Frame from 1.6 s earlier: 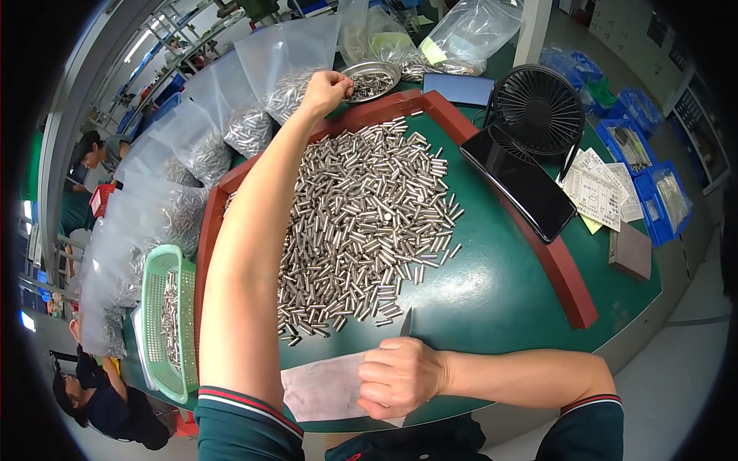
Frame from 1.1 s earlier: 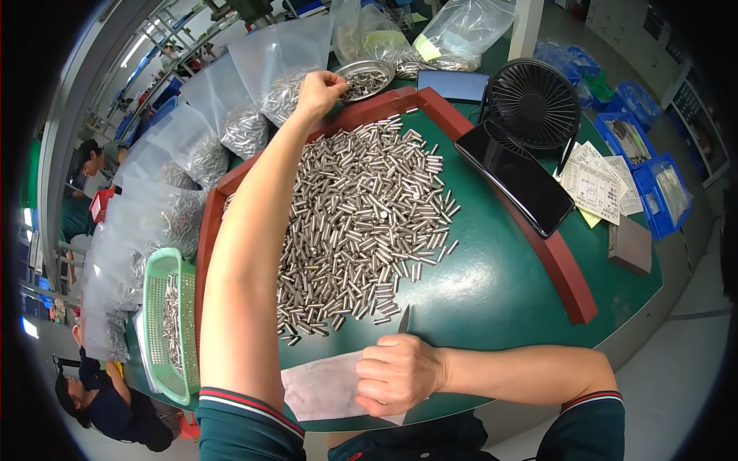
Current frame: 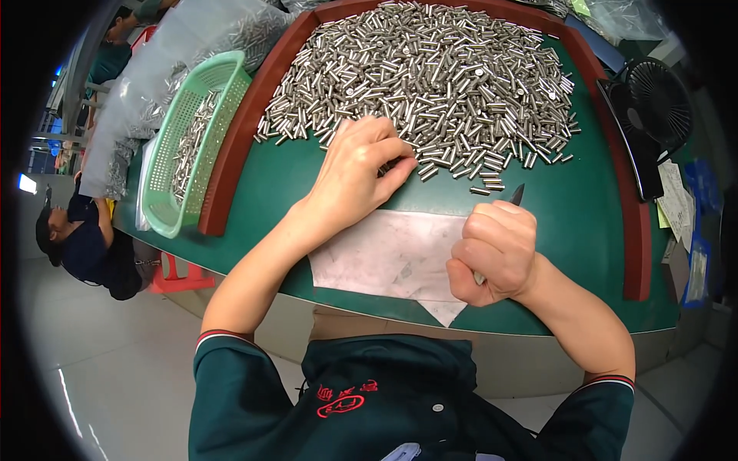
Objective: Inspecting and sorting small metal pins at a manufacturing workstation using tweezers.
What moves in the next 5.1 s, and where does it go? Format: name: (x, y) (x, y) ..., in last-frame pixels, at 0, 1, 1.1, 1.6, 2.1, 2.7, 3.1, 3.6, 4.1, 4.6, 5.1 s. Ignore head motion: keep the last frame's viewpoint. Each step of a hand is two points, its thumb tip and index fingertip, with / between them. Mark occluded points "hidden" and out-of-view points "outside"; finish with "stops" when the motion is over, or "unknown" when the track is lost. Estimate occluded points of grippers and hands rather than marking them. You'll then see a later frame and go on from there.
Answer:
metal tweezers: hidden (517, 203) (518, 202) (516, 203) (519, 200) (505, 211) (507, 210) (511, 206) (524, 203) (520, 202) (519, 200)
small metal pin: hidden hidden hidden (362, 128) (385, 120) outside hidden hidden hidden hidden hidden
left hand: (403, 167)/(401, 160) (396, 165)/(395, 161) (387, 155)/(387, 151) (350, 133)/(354, 125) (370, 118)/(371, 114) outside outside (472, 123)/(484, 71) (402, 165)/(411, 115) (383, 165)/(390, 126) (397, 56)/(380, 30)

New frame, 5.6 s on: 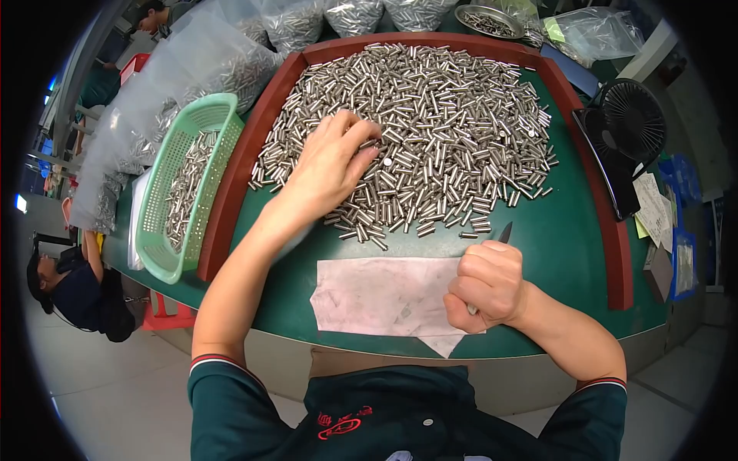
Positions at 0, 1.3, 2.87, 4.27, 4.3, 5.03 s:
small metal pin: hidden (410, 133) outside hidden hidden hidden
small metal pin: hidden hidden hidden (433, 59) (433, 59) (477, 11)
left hand: (368, 152)/(370, 137) (404, 138)/(405, 124) outside (422, 59)/(424, 53) (422, 58)/(424, 53) (473, 13)/(465, 9)

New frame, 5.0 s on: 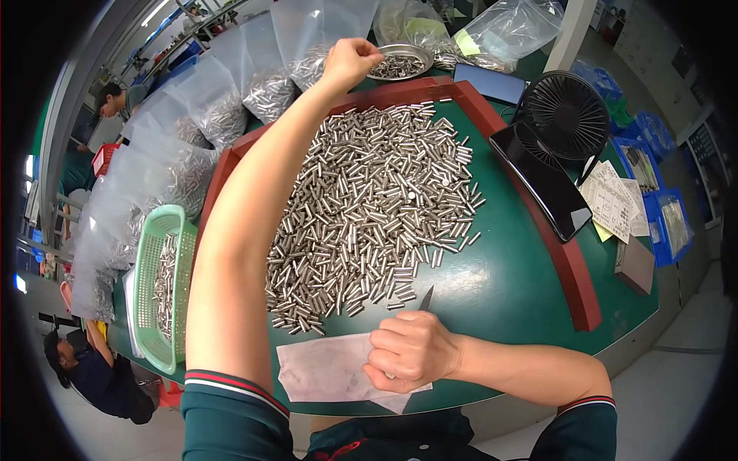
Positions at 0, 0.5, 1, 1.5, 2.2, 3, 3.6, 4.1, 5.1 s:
small metal pin: hidden hidden (392, 120) (390, 53) hidden hidden hidden hidden hidden
left hand: (379, 59)/(371, 57) (386, 115)/(383, 111) (383, 121)/(380, 107) (382, 46)/(379, 49) (398, 143)/(387, 114) (302, 142)/(306, 135) (324, 182)/(317, 171) (299, 266)/(301, 242) (308, 192)/(302, 184)

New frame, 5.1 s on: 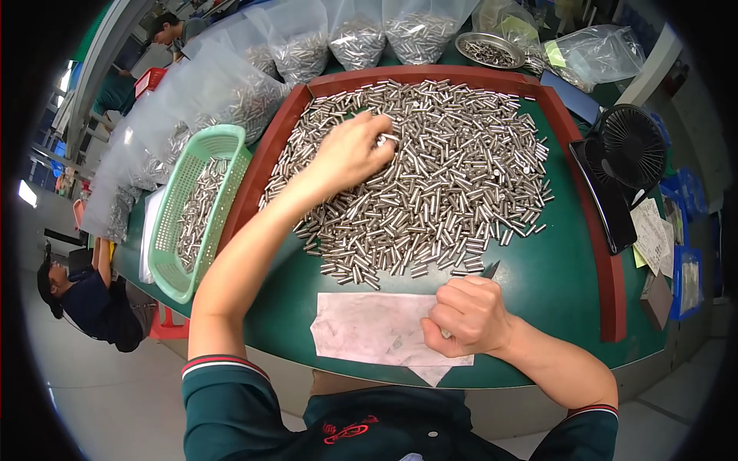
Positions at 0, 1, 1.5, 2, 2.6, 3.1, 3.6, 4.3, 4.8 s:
left hand: (386, 144)/(379, 135) (381, 82)/(373, 78) (400, 125)/(394, 119) (389, 154)/(394, 134) (467, 128)/(445, 90) (401, 178)/(404, 164) (478, 117)/(474, 92) (450, 146)/(449, 130) (408, 181)/(413, 158)

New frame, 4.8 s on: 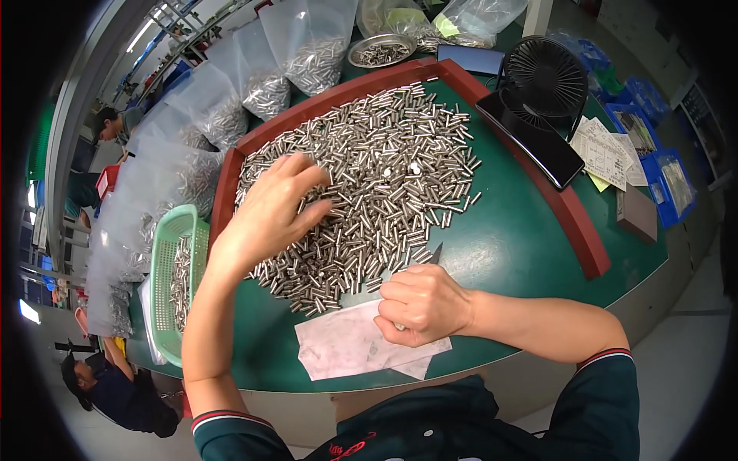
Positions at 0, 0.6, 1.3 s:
left hand: (327, 204)/(325, 182) (430, 184)/(429, 144) (319, 249)/(319, 214)

